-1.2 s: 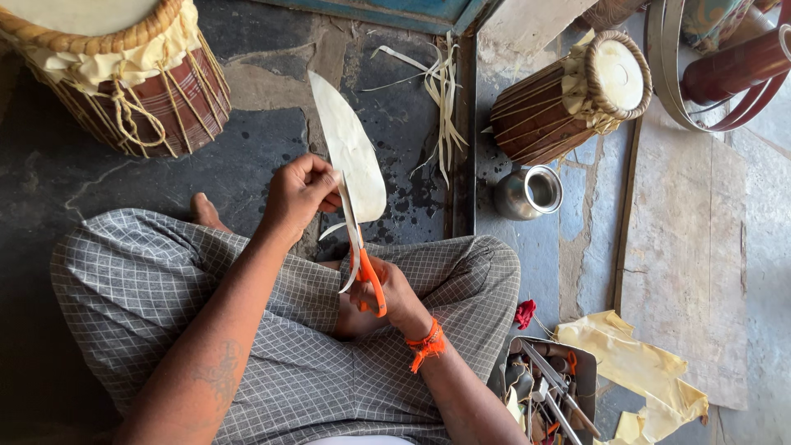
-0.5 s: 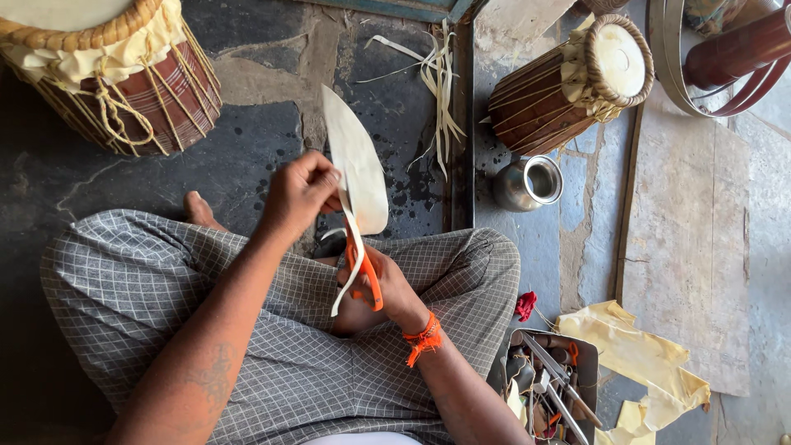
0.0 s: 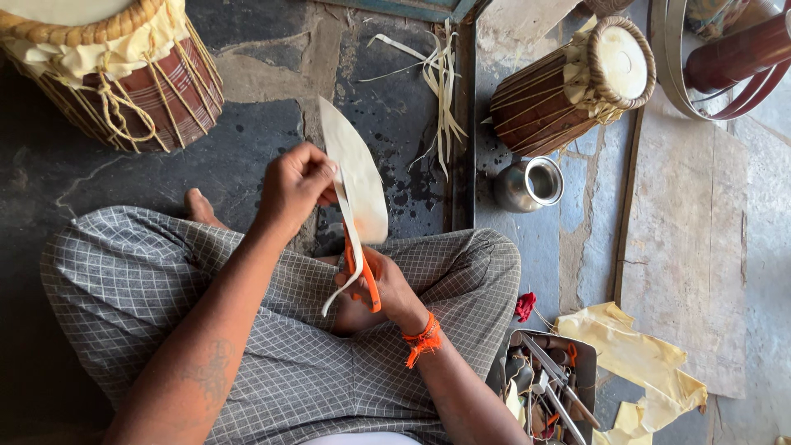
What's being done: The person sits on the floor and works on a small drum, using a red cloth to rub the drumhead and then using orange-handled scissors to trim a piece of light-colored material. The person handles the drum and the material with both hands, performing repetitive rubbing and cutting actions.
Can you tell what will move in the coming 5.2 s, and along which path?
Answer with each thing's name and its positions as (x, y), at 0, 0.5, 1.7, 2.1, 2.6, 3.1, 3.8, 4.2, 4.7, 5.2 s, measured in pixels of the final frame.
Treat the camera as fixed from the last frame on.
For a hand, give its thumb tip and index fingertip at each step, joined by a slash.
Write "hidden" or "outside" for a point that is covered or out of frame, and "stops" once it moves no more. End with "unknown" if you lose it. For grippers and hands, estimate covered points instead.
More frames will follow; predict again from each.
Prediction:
orange-handled scissors: (355, 247) (354, 247) (358, 239) (336, 257) (379, 218) (390, 211) (462, 193) (456, 152) (383, 214) (339, 236)
cream-colored piece of hide: (356, 173) (354, 185) (365, 212) (299, 181) (336, 210) (350, 214) (410, 189) (387, 165) (318, 147) (297, 125)
thin cream hide strip: (353, 242) (353, 243) (347, 237) (329, 215) (343, 204) (334, 126) (392, 41) stops
left hand: (334, 166)/(333, 173) (332, 166)/(332, 174) (344, 180)/(337, 188) (291, 136)/(284, 139) (327, 166)/(323, 167) (309, 97)/(304, 108) (392, 174)/(385, 169) (357, 250)/(355, 244) (331, 175)/(331, 176) (328, 162)/(322, 165)
right hand: (341, 277)/(346, 267) (343, 274)/(343, 266) (346, 268)/(339, 262) (339, 298)/(344, 290) (345, 256)/(362, 215) (358, 245)/(369, 224) (414, 211)/(420, 198) (398, 179)/(413, 167) (357, 241)/(361, 230) (317, 271)/(325, 260)

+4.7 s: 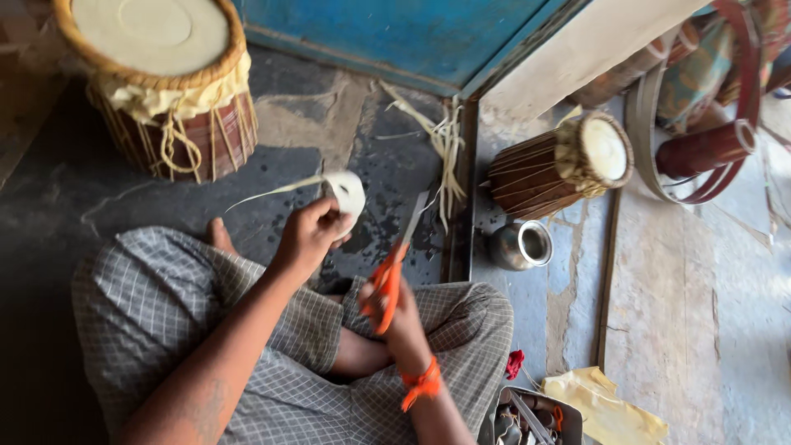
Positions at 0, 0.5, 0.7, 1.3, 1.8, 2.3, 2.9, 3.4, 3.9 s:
orange-handled scissors: (397, 258) (355, 277) (354, 273) (353, 276) (354, 276) (349, 276) stops
cream-colored piece of hide: (344, 195) (327, 175) (325, 180) (327, 179) (332, 184) (338, 190) (340, 198) (342, 208) (341, 205)
left hand: (353, 221)/(352, 222) (351, 209)/(345, 211) (346, 208)/(342, 211) (338, 200)/(339, 208) (338, 200)/(340, 211) (331, 199)/(333, 209) stops
right hand: (373, 281)/(374, 272) (335, 308)/(339, 298) (335, 305)/(339, 297) (340, 310)/(343, 304) stops

